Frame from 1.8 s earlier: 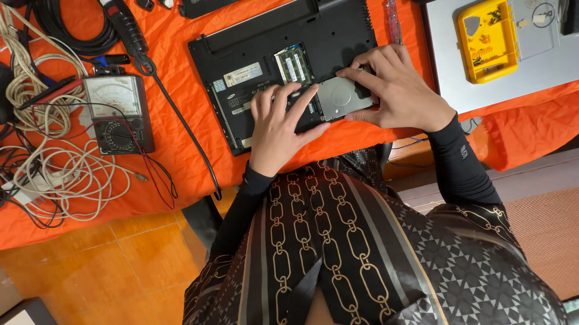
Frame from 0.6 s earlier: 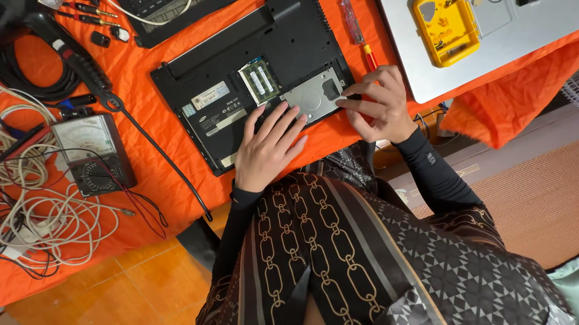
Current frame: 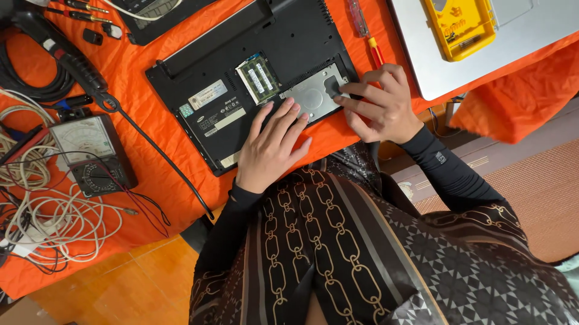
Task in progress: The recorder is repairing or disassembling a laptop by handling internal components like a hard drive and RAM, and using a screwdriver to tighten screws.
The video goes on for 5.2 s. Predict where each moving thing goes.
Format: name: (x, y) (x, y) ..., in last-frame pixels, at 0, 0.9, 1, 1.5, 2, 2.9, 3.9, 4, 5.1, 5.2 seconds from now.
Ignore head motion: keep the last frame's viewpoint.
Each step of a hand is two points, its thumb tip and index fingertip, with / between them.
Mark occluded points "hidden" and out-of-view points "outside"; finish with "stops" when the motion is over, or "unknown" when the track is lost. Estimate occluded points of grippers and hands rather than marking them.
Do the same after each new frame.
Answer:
yellow and red screwdriver: (378, 60) (378, 60) (378, 60) (378, 60) (390, 61) (473, 30) outside outside outside outside
left hand: (306, 137)/(304, 115) (312, 132)/(301, 117) (312, 131)/(301, 119) (311, 125)/(305, 116) (315, 128)/(314, 103) (305, 139)/(298, 126) (308, 124)/(306, 120) (308, 123)/(305, 119) stops
right hand: (351, 109)/(339, 99) (329, 108)/(315, 92) (333, 108)/(320, 94) (359, 97)/(349, 90) (383, 54)/(384, 44) (502, 32)/(496, 31) outside outside outside outside

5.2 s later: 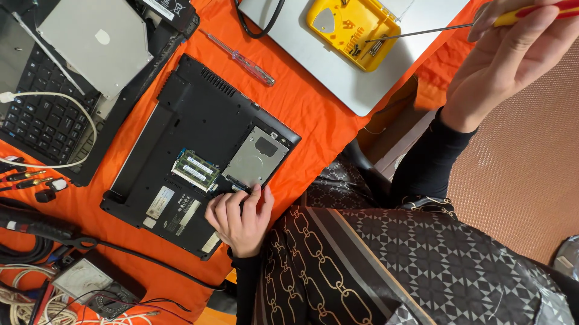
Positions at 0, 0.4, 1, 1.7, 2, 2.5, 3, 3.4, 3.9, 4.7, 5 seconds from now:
yellow and red screwdriver: (496, 21) (503, 15) (407, 31) (350, 56) (345, 61) (344, 62) (346, 60) (346, 61) (344, 69) (336, 79) (335, 80)
tiny screw: (366, 42) (361, 30) (292, 80) (273, 112) (271, 116) (271, 115) (272, 115) (272, 115) (273, 118) (268, 123) (268, 123)
left hand: (263, 185)/(255, 190) (262, 185)/(254, 186) (259, 183)/(249, 179) stops
right hand: (540, 17)/outside (547, 18)/(511, 12) (451, 17)/(434, 14) (382, 37)/(371, 39) (371, 47)/(363, 43) (368, 49)/(361, 45) (372, 48)/(366, 45) (372, 49)/(366, 45) (368, 58)/(364, 52) (360, 69)/(358, 58) (361, 71)/(359, 59)

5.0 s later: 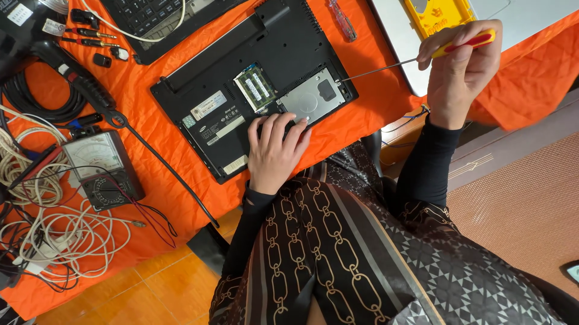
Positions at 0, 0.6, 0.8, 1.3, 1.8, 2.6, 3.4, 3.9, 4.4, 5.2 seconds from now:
yellow and red screwdriver: (434, 53) (434, 55) (431, 55) (428, 57) (425, 59) (364, 65) (381, 64) (396, 51) (394, 34) (375, 57)
tiny screw: (338, 83) (339, 83) (339, 83) (339, 84) (339, 84) (338, 84) (334, 104) (345, 94) (340, 83) hidden
left hand: (307, 131)/(300, 121) (307, 130)/(301, 121) (307, 130)/(301, 121) (307, 131)/(300, 121) (307, 131)/(300, 121) (307, 131)/(302, 122) (377, 207)/(394, 217) (379, 274)/(412, 321) (288, 139)/(263, 105) (283, 136)/(248, 101)
right hand: (465, 49)/(460, 45) (462, 53)/(459, 47) (456, 55)/(457, 46) (453, 56)/(452, 48) (445, 57)/(447, 51) (361, 62)/(363, 47) (393, 53)/(396, 29) (413, 40)/(422, 7) (408, 23)/(419, 2) (373, 53)/(383, 34)

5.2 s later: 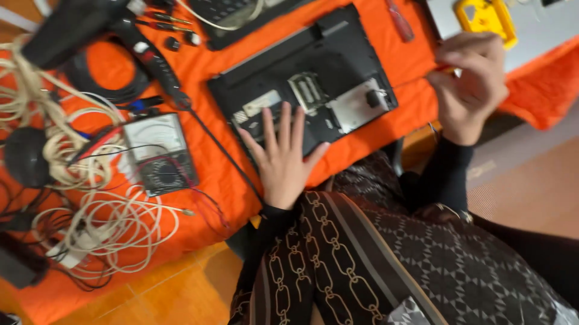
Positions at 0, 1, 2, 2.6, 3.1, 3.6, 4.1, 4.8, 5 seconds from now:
yellow and red screwdriver: (438, 70) (456, 61) (459, 76) (454, 72) (459, 73) (451, 76) (451, 66) (456, 72) (459, 67)
left hand: (326, 142)/(298, 107) (355, 130)/(328, 101) (362, 137)/(333, 106) (361, 137)/(332, 105) (359, 136)/(326, 105) (359, 134)/(328, 109) (358, 135)/(323, 107) stops
right hand: (434, 67)/(450, 51) (460, 58)/(466, 43) (467, 71)/(478, 50) (466, 65)/(477, 53) (468, 66)/(479, 49) (455, 70)/(467, 53) (463, 63)/(467, 43) (451, 67)/(475, 48) (472, 64)/(473, 43)

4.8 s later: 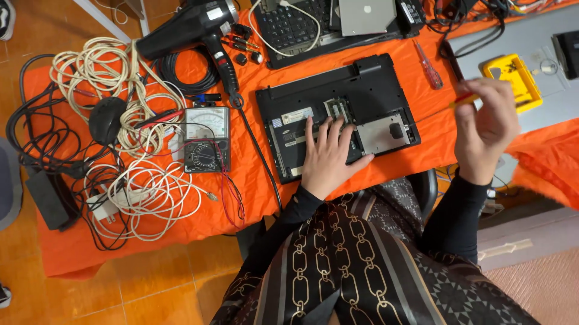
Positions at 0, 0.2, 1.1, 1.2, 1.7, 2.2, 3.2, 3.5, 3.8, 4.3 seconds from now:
right hand: (451, 100)/(469, 85) (471, 101)/(469, 83) (466, 96)/(469, 81) (457, 98)/(468, 84) (454, 102)/(466, 89) (456, 104)/(464, 89) (460, 109)/(464, 93) (451, 105)/(464, 97) (460, 103)/(470, 90) (448, 105)/(464, 99)

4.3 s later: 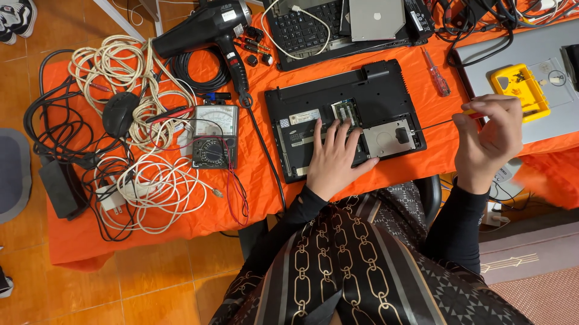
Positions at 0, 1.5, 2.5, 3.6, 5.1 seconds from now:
yellow and red screwdriver: (462, 116) (463, 113) (459, 110) (453, 115) (526, 126)
left hand: (376, 161)/(354, 130) (374, 159)/(353, 130) (376, 159)/(354, 130) (373, 164)/(352, 132) (360, 168)/(343, 140)
right hand: (455, 113)/(472, 107) (459, 111)/(472, 100) (462, 111)/(473, 97) (455, 108)/(468, 101) (554, 136)/(564, 129)

